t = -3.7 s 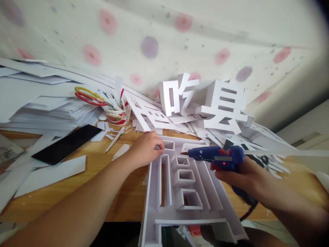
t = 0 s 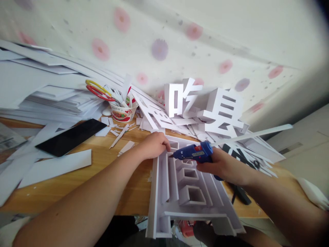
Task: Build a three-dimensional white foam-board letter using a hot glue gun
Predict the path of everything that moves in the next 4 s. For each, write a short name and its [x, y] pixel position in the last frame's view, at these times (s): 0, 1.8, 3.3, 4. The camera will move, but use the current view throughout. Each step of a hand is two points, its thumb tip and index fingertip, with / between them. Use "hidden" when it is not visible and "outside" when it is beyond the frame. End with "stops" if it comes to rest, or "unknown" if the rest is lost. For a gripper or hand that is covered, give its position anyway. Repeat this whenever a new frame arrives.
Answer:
blue hot glue gun: [195, 152] [308, 198] outside outside
small white foam strip: [128, 148] [126, 148] [208, 203] [202, 203]
left hand: [163, 147]/[170, 152] [132, 143]/[129, 140] [202, 213]/[189, 209] [199, 221]/[184, 218]
right hand: [199, 167]/[201, 167] [294, 210]/[277, 204] outside outside

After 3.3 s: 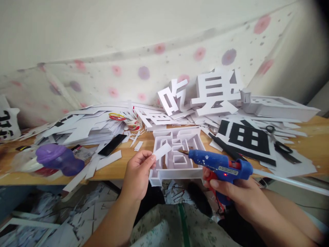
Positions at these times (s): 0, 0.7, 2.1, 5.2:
blue hot glue gun: [222, 165] [213, 173] [208, 180] [221, 151]
small white foam strip: [161, 152] [156, 151] [164, 153] [267, 191]
left hand: [156, 155]/[153, 156] [152, 157]/[149, 159] [158, 158]/[154, 170] [227, 187]/[219, 186]
right hand: [209, 179]/[206, 176] [202, 187]/[199, 183] [197, 189]/[196, 189] [215, 163]/[220, 185]

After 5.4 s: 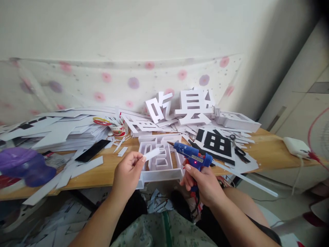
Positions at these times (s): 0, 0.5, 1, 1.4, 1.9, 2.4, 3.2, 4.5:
blue hot glue gun: [193, 155] [178, 166] [177, 167] [175, 170] [177, 169] [179, 166] [184, 164] [180, 172]
small white foam strip: [152, 154] [148, 157] [147, 158] [145, 159] [149, 156] [148, 156] [146, 156] [144, 155]
left hand: [146, 157]/[144, 160] [147, 158]/[147, 161] [146, 159]/[146, 161] [144, 160]/[145, 163] [142, 159]/[143, 162] [140, 160]/[140, 164] [138, 158]/[137, 161] [138, 157]/[135, 163]
right hand: [184, 164]/[185, 172] [170, 176]/[172, 181] [168, 177]/[170, 181] [168, 180]/[169, 182] [168, 177]/[168, 178] [170, 174]/[169, 173] [174, 173]/[175, 176] [172, 182]/[174, 181]

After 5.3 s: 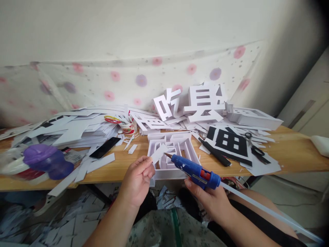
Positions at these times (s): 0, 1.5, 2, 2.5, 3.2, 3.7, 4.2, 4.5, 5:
blue hot glue gun: [197, 173] [218, 154] hidden hidden [218, 158] [216, 157] [214, 157] [200, 166] [179, 165]
small white foam strip: [158, 154] [154, 154] [157, 159] [157, 162] [159, 166] stops
left hand: [154, 159]/[145, 168] [148, 153]/[148, 155] [153, 158]/[151, 161] [156, 161]/[152, 164] [158, 164]/[155, 167] [157, 164]/[156, 167] stops
right hand: [186, 180]/[189, 186] [205, 160]/[205, 161] unknown

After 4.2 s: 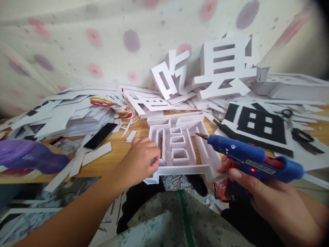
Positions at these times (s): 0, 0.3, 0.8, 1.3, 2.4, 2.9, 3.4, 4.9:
blue hot glue gun: [254, 159] [226, 172] [190, 166] [187, 165] [194, 161] [196, 160] hidden [281, 147]
left hand: [156, 158]/[155, 164] [157, 159]/[156, 165] [155, 160]/[156, 164] [156, 160]/[156, 164] [156, 159]/[157, 164] [155, 158]/[156, 163] [155, 159]/[155, 165] [131, 140]/[130, 138]
right hand: [229, 167]/[225, 165] [212, 181]/[216, 185] [191, 176]/[185, 176] [188, 175]/[183, 176] [191, 173]/[186, 171] [192, 174]/[183, 166] unknown

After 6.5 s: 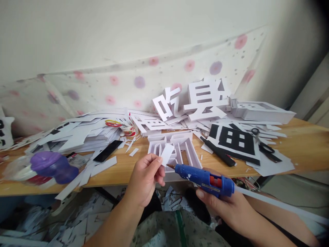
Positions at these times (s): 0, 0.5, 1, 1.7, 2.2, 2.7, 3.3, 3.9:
blue hot glue gun: [205, 180] [204, 179] [207, 177] [210, 174] [214, 172] [202, 181] [195, 184] [195, 184]
small white foam strip: [167, 154] [165, 156] [163, 157] [166, 159] [166, 160] [161, 161] [167, 162] [164, 163]
left hand: [165, 157]/[161, 166] [163, 157]/[159, 168] [161, 158]/[157, 169] [163, 159]/[158, 171] [161, 162]/[157, 173] [157, 165]/[156, 169] [157, 167]/[160, 167] [155, 168]/[157, 167]

